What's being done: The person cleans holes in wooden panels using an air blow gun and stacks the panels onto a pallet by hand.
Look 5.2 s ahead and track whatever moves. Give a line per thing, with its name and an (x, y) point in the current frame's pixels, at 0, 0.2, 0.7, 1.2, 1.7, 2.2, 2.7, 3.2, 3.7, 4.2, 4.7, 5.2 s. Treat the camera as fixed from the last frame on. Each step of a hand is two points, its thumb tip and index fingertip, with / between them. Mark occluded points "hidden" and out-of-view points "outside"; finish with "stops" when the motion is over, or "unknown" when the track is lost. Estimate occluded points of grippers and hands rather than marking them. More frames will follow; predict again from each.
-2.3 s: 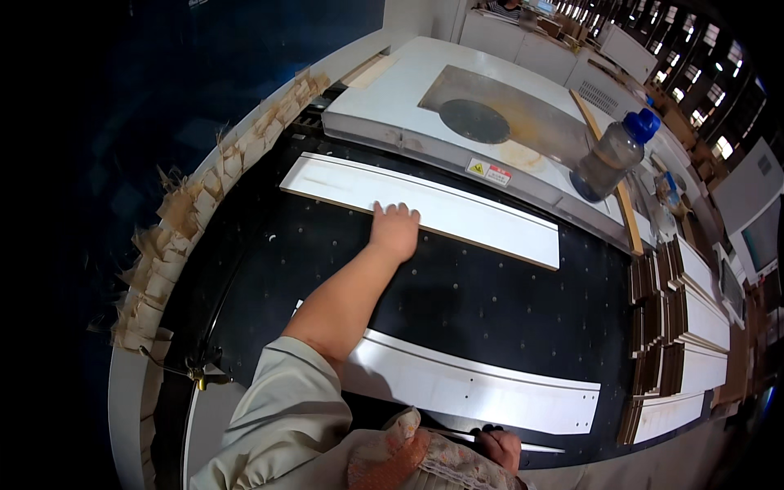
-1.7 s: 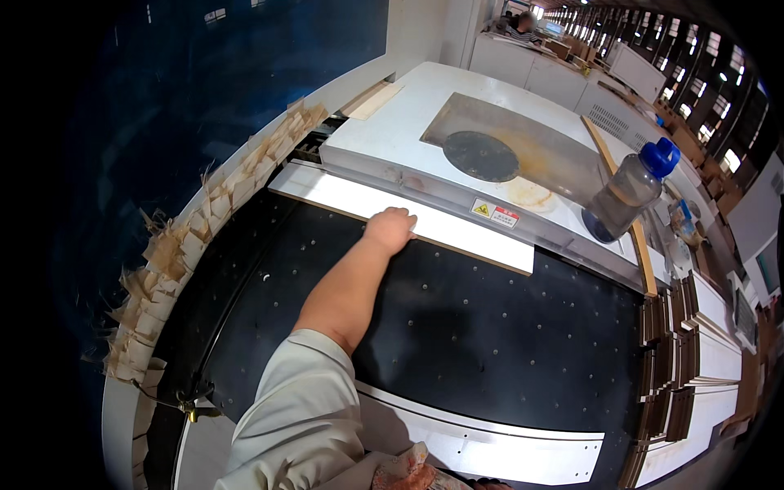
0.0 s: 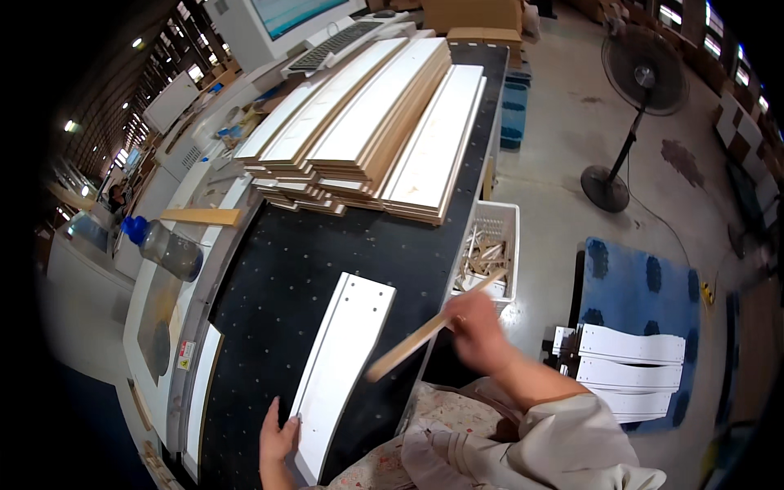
white curved panel with drilled holes: (336, 374) (332, 376) (332, 379) (308, 420) (269, 439) (258, 432) stops
thin wooden offcut strip: (435, 326) (517, 296) (489, 242) hidden hidden hidden hidden hidden hidden hidden hidden hidden
left hand: (298, 419)/(278, 399) (328, 421)/(291, 396) (338, 429)/(301, 397) (346, 432)/(311, 407) outside outside outside outside outside outside outside outside
right hand: (461, 326)/(456, 315) (518, 312)/(521, 306) (502, 294)/(508, 279) (326, 419)/(285, 405) (301, 397)/(273, 387) (288, 395)/(259, 381) (288, 395)/(254, 379) (289, 396)/(254, 379) (291, 393)/(253, 375) stops

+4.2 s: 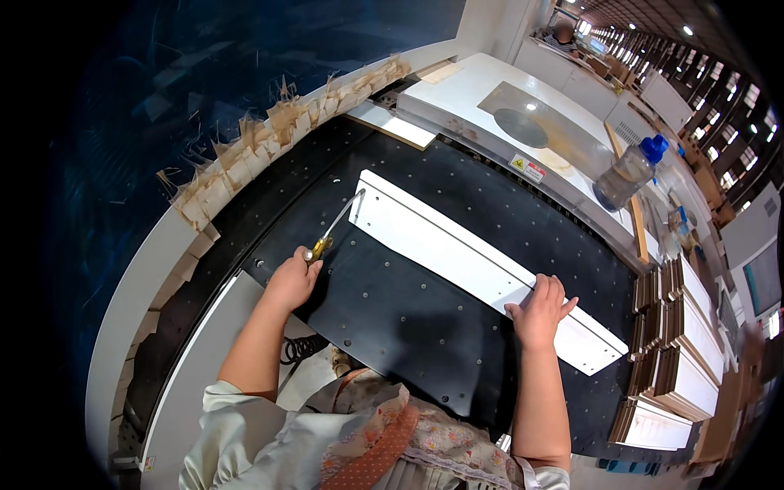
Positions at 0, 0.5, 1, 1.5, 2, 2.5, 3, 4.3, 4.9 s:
white curved panel with drilled holes: (495, 274) (491, 272) (491, 271) (490, 272) (502, 280) (505, 294) (496, 289) (583, 306) (584, 319)
brass air blow gun: (318, 249) (323, 275) (325, 272) (310, 265) (317, 263) (403, 316) (389, 328) (403, 331) (383, 309)
left hand: (319, 262)/(305, 254) (321, 288)/(308, 283) (322, 287)/(308, 282) (309, 278)/(295, 269) (314, 277)/(304, 271) (389, 326)/(380, 321) (373, 339)/(367, 333) (393, 341)/(381, 331) (374, 320)/(362, 313)
right hand: (513, 309)/(541, 277) (514, 307)/(542, 274) (515, 307)/(544, 274) (514, 308)/(542, 275) (518, 311)/(545, 279) (497, 285)/(498, 268) (481, 277)/(481, 261) (616, 330)/(615, 318) unknown

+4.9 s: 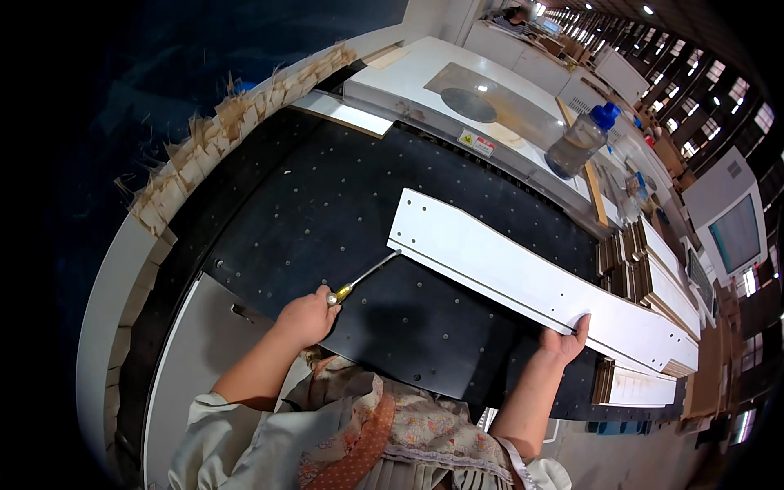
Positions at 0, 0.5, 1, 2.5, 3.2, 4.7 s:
white curved panel with drilled holes: (548, 285) (549, 294) hidden (557, 312) (562, 313) (650, 275)
brass air blow gun: (343, 293) (352, 286) (340, 285) (350, 265) (271, 234) (219, 284)
left hand: (337, 306)/(324, 301) (347, 300)/(335, 296) (333, 299)/(322, 289) (343, 281)/(329, 276) (275, 253)/(268, 242) (401, 346)/(405, 340)

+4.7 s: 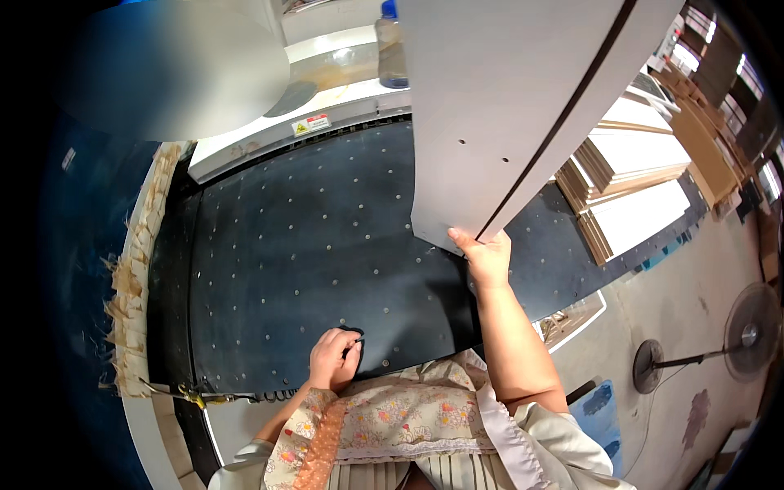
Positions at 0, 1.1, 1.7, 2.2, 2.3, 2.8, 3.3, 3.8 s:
white curved panel with drilled holes: (508, 110) (581, 478) outside outside outside outside outside hidden
left hand: (358, 345)/(357, 338) (469, 358)/(478, 358) (419, 282)/(418, 278) (414, 266)/(411, 261) (412, 264)/(408, 258) (400, 284)/(397, 275) (478, 354)/(488, 345) (409, 367)/(400, 334)
right hand: (451, 231)/(461, 215) (540, 468)/(527, 465) outside/(479, 480) (476, 486)/(462, 476) (473, 481)/(463, 472) (446, 428)/(439, 431) (541, 369)/(541, 365) (545, 279)/(544, 273)

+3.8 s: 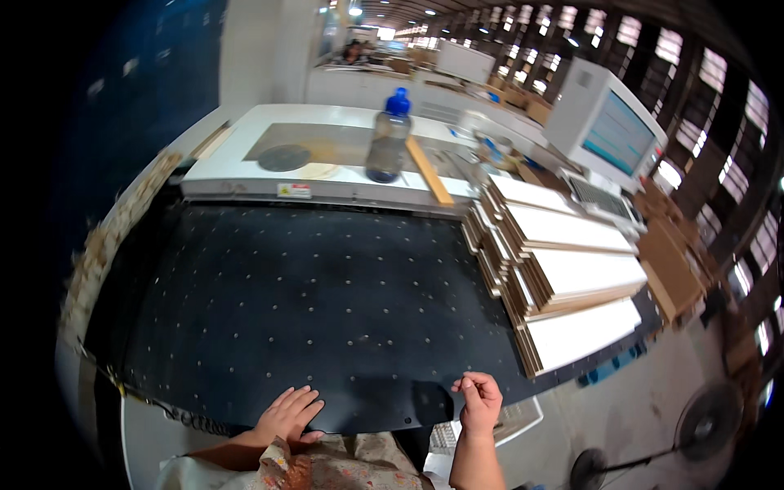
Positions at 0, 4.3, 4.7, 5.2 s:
left hand: (322, 435)/(319, 403) (145, 368)/(120, 313) (309, 398)/(316, 371) (305, 395)/(311, 372)
right hand: (466, 381)/(466, 375) (619, 413)/(705, 375) (546, 344)/(568, 335) (531, 367)/(548, 356)

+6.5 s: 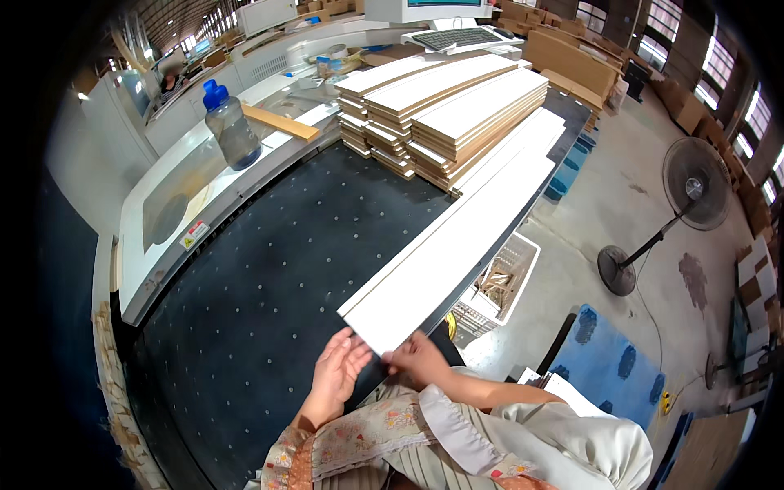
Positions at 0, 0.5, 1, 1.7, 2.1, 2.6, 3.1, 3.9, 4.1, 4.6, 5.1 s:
white rectangular grooved panel: (456, 249) (369, 309) (300, 340) (279, 362) (276, 352) (286, 316) (287, 316) (278, 322) stops
left hand: (345, 342)/(351, 330) (255, 416)/(255, 397) (205, 453)/(200, 444) (306, 389)/(268, 346) (292, 383)/(262, 340) (266, 392)/(248, 347) (291, 433)/(272, 418) (318, 447)/(293, 434) (316, 448)/(293, 437) (315, 452)/(298, 439) (315, 458)/(304, 446)
right hand: (389, 353)/(392, 338) (414, 312)/(407, 307) (328, 384)/(322, 387) (359, 376)/(351, 372) (328, 342)/(320, 345) (277, 328)/(271, 329) (276, 339)/(268, 345) stops

